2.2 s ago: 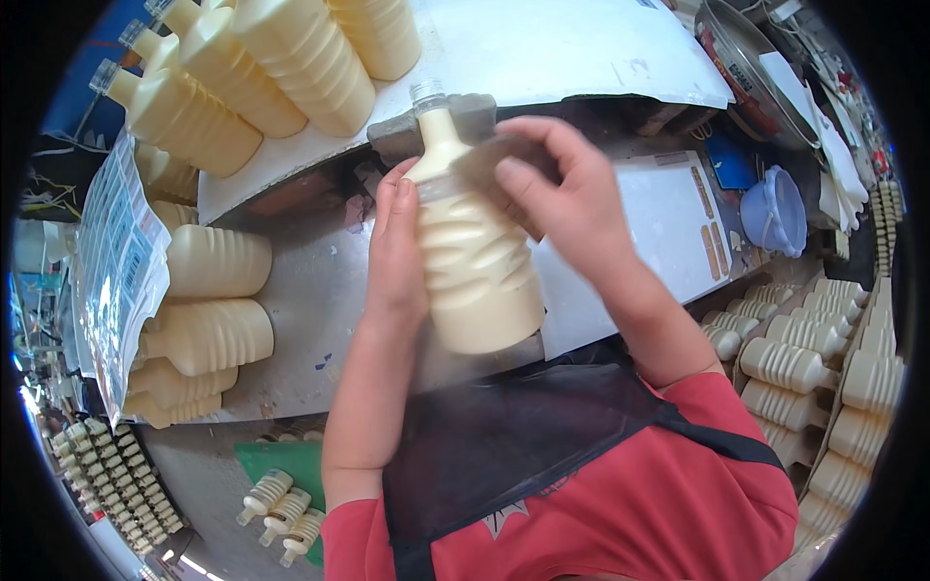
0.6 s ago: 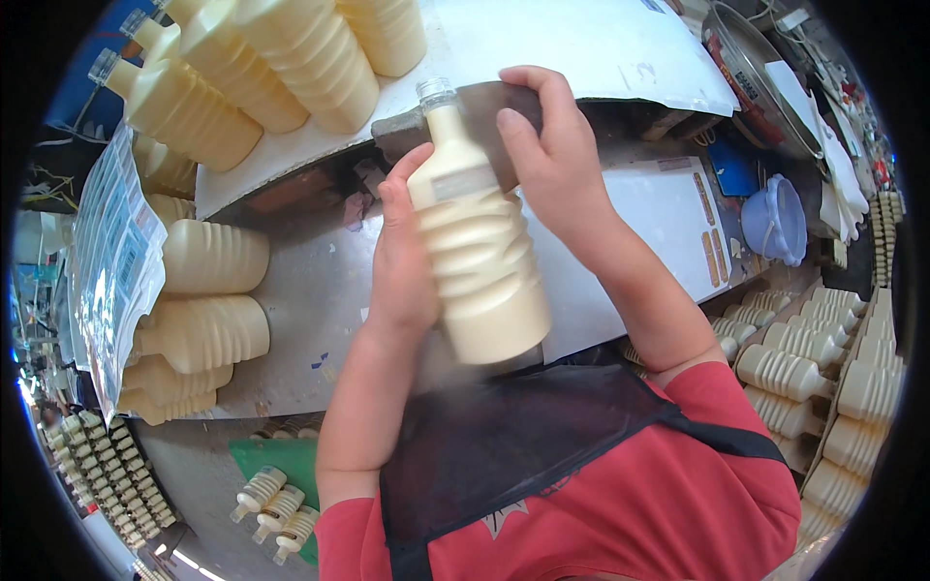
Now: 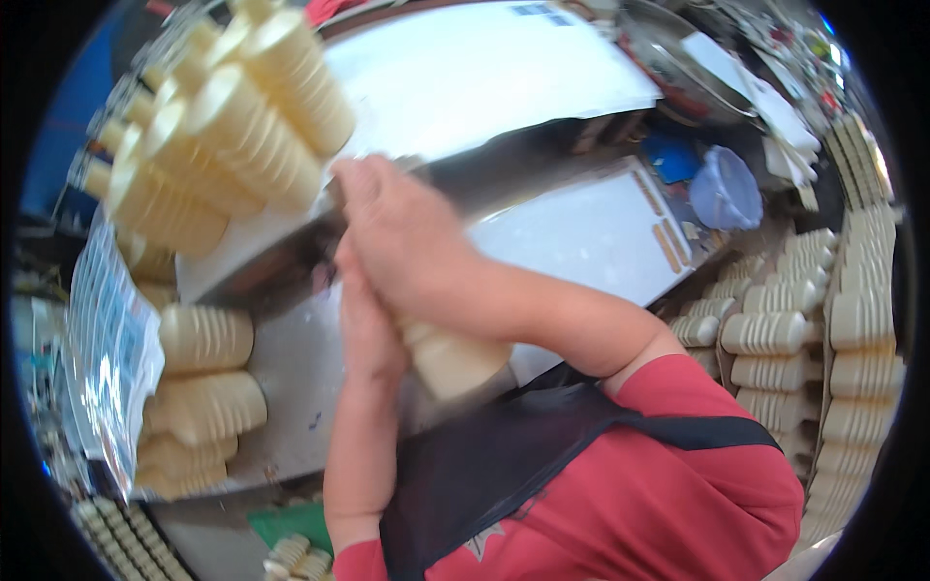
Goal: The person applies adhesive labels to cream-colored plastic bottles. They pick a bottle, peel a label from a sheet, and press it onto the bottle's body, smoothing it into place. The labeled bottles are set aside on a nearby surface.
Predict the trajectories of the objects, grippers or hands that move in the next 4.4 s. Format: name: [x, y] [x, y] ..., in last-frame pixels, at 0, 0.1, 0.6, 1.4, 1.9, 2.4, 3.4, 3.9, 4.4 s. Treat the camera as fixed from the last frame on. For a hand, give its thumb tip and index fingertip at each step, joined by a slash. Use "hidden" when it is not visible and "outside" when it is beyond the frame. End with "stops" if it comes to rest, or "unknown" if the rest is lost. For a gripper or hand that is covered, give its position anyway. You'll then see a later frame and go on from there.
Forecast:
cream ribbed bottle: [436, 322] [435, 320] [415, 298] [430, 290] [426, 292] [417, 300] [427, 287] [420, 285] [418, 299]
brown scraper card: [343, 189] [362, 186] [404, 165] [444, 172] [403, 257] [420, 235] [450, 197] [560, 141] [569, 62]
left hand: [331, 253]/[374, 215] [359, 241]/[370, 215] [334, 248]/[358, 220] [362, 241]/[381, 214] [356, 243]/[377, 215] [325, 301]/[336, 247] [418, 305]/[353, 250] [444, 329]/[356, 273] [454, 352]/[359, 293]
right hand: [350, 205]/[357, 192] [379, 200]/[381, 171] [424, 175]/[422, 139] [454, 165]/[456, 132] [436, 273]/[420, 263] [377, 283]/[365, 268] [468, 196]/[463, 163] [571, 108]/[562, 114] [567, 36]/[566, 38]

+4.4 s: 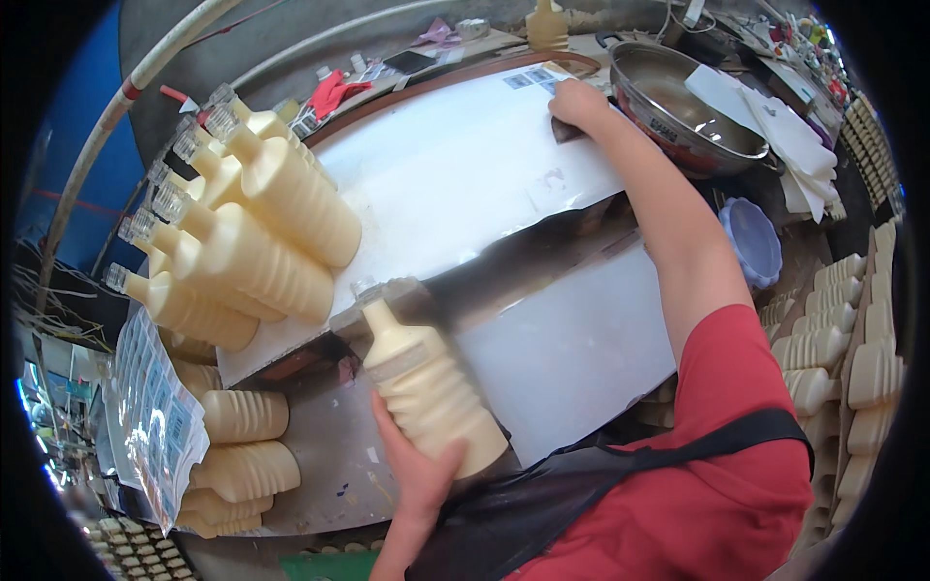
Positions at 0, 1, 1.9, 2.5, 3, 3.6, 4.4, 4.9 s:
brown scraper card: [567, 128] [567, 153] [603, 198] [671, 99] [601, 186] [597, 215] [584, 343] [563, 437]
small barcode label: [552, 87] [542, 92] [545, 135] [549, 144] [545, 139] [596, 165] [451, 414] [461, 393]
left hand: [458, 441]/[374, 389] [458, 444]/[374, 393] [457, 443]/[375, 390] [452, 444]/[372, 391] [447, 437]/[370, 387] [450, 428]/[371, 385] [428, 456]/[386, 408] [422, 436]/[396, 404]
right hand: [559, 101]/[560, 101] [548, 120]/[543, 122] [568, 154]/[562, 150] [652, 66]/[660, 75] [571, 133]/[559, 130] [615, 188]/[605, 170] [483, 460]/[465, 448] [521, 393]/[511, 365]

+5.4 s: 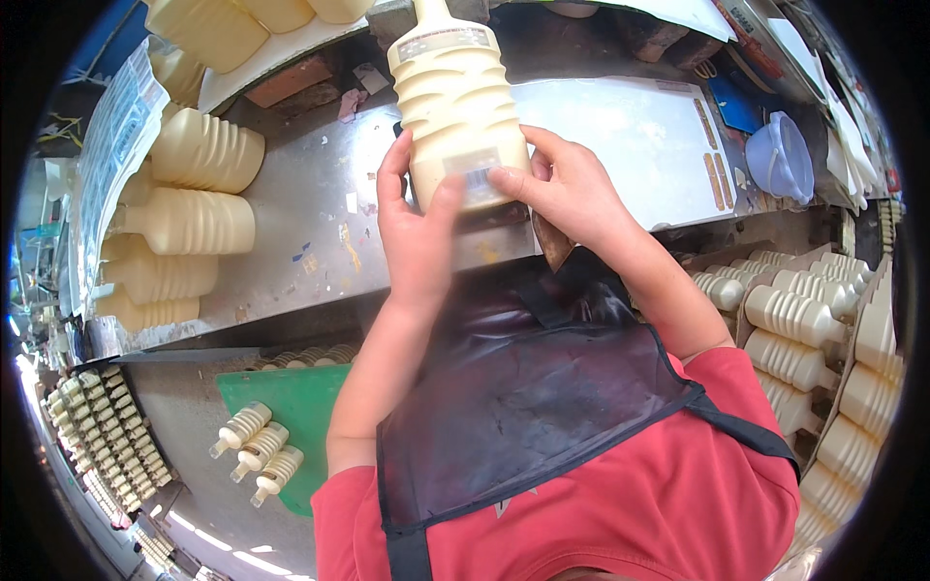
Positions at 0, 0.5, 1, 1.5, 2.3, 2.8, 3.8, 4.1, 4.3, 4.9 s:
brown scraper card: [552, 237] [569, 234] [552, 238] [550, 239] [492, 146] [527, 151] [464, 171] [457, 176] [452, 179] [505, 149]
left hand: [456, 173]/[412, 134] [430, 167]/[400, 129] [454, 178]/[410, 135] [462, 181]/[410, 136] [462, 182]/[405, 140] [421, 171]/[394, 137] [414, 150]/[407, 133] [402, 156]/[409, 131] [394, 161]/[403, 133] [457, 161]/[401, 132]
right hand: [493, 178]/[508, 150] [510, 159]/[505, 146] [496, 175]/[510, 139] [493, 176]/[509, 148] [503, 143]/[492, 108] [537, 141]/[548, 105] [501, 209]/[476, 184] [462, 269]/[450, 247] [461, 240]/[450, 220] [522, 156]/[518, 120]

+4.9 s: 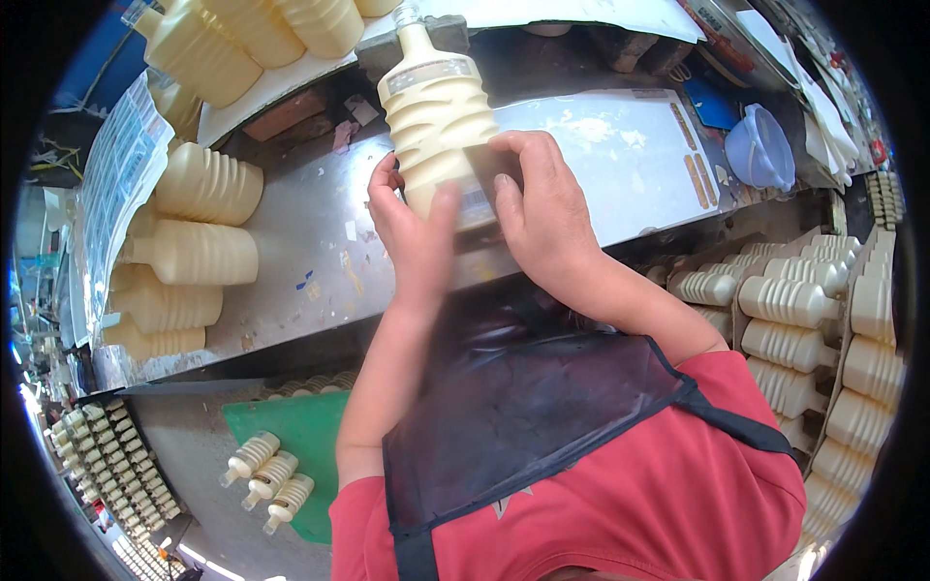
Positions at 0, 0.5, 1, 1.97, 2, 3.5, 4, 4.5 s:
cream ribbed bottle: [443, 134] [426, 126] [423, 125] [422, 147] [420, 147] [261, 370] [320, 477] [279, 449]
brown scraper card: [491, 171] [487, 165] [482, 160] [503, 162] [504, 163] [470, 112] [410, 95] [459, 97]
small barcode label: [472, 202] [442, 207] [438, 202] [436, 216] [435, 216] hidden hidden hidden
left hand: [447, 186]/[394, 161] [414, 183]/[380, 161] [405, 188]/[381, 161] [355, 84]/[385, 77] [359, 83]/[392, 76] [204, 376]/[187, 358] [287, 483]/[287, 488] [263, 463]/[267, 472]
right hand: [508, 177]/[502, 143] [495, 185]/[486, 170] [494, 173]/[497, 133] [509, 179]/[508, 147] [515, 173]/[516, 144] [470, 88]/[457, 71] [401, 59]/[386, 52] [460, 87]/[439, 66]

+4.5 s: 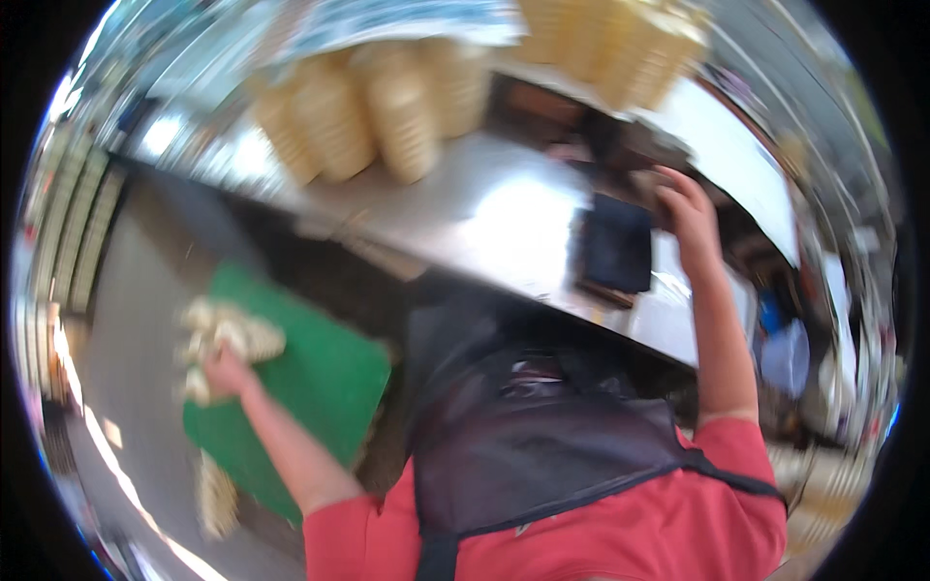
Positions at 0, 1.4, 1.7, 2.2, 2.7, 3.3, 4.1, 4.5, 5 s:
brown scraper card: [654, 196] hidden hidden hidden hidden [708, 303] [696, 318] [715, 328] [706, 340]
small barcode label: [765, 154] [765, 154] [765, 154] [785, 191] [780, 252] [719, 268] [721, 293] [737, 302] [737, 302]
small barcode label: [774, 164] [774, 164] [774, 164] [787, 198] [764, 265] [729, 281] [678, 302] stops
glossy white backing sheet: [720, 160] [720, 160] [718, 154] [743, 166] [694, 208] [626, 217] [609, 212] [609, 212] [599, 219]
left hand: [222, 338]/[217, 349] [650, 179]/[659, 170] [690, 201]/[694, 195] [729, 154]/[719, 175] [682, 229]/[680, 207] [625, 212]/[626, 191] [608, 212]/[607, 175] [611, 215]/[611, 176] [599, 199]/[597, 164]
right hand: [662, 192]/[655, 169] [759, 226]/[765, 216] [764, 242]/[763, 230] [777, 218]/[778, 217] [704, 298]/[709, 296] [716, 267]/[704, 262] [706, 288]/[705, 294] [731, 291]/[727, 300] [686, 350]/[695, 312]

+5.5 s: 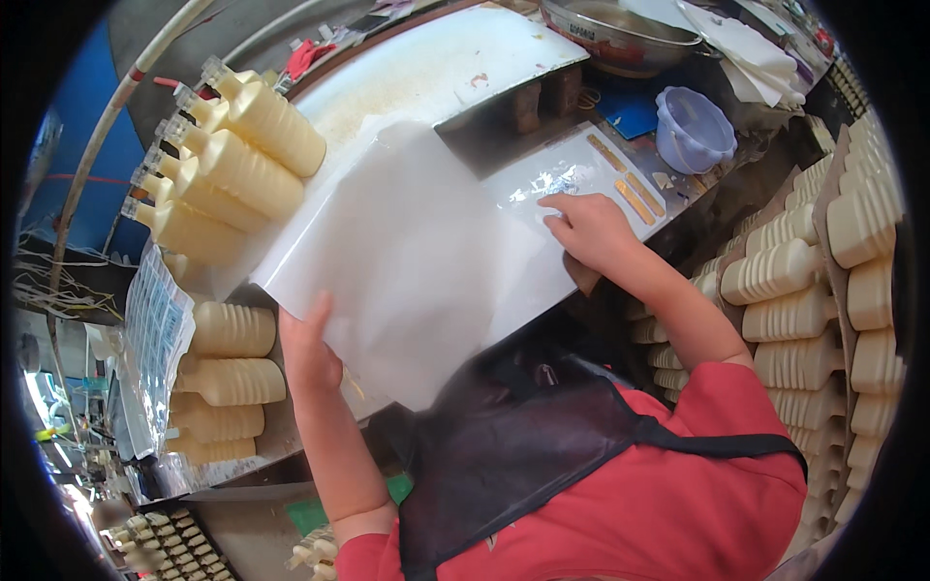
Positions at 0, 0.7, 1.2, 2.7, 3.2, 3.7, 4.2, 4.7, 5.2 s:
brown scraper card: [583, 272] hidden hidden [274, 265] [217, 279] [207, 278] [193, 296] [185, 363] [191, 304]
glossy white backing sheet: [392, 261] [436, 288] [430, 228] hidden hidden hidden hidden hidden hidden
printed sheet of blue labels: [154, 341] [154, 341] [154, 341] [154, 341] [153, 352] [152, 345] [147, 341] [143, 369] [168, 401]
left hand: [326, 292]/[308, 261] [349, 339]/[366, 329] [325, 351]/[319, 322] [166, 454]/[165, 438] [150, 442]/[153, 425] [141, 415]/[143, 398] [147, 385]/[137, 382] [162, 401]/[139, 396] [186, 469]/[185, 455]
right hand: [552, 220]/[547, 207] [477, 207]/[460, 183] [477, 154]/[486, 146] [218, 276]/[234, 269] [180, 284]/[192, 287] [176, 286]/[184, 286] [167, 301]/[161, 303] [160, 361]/[143, 357] [145, 290]/[165, 298]

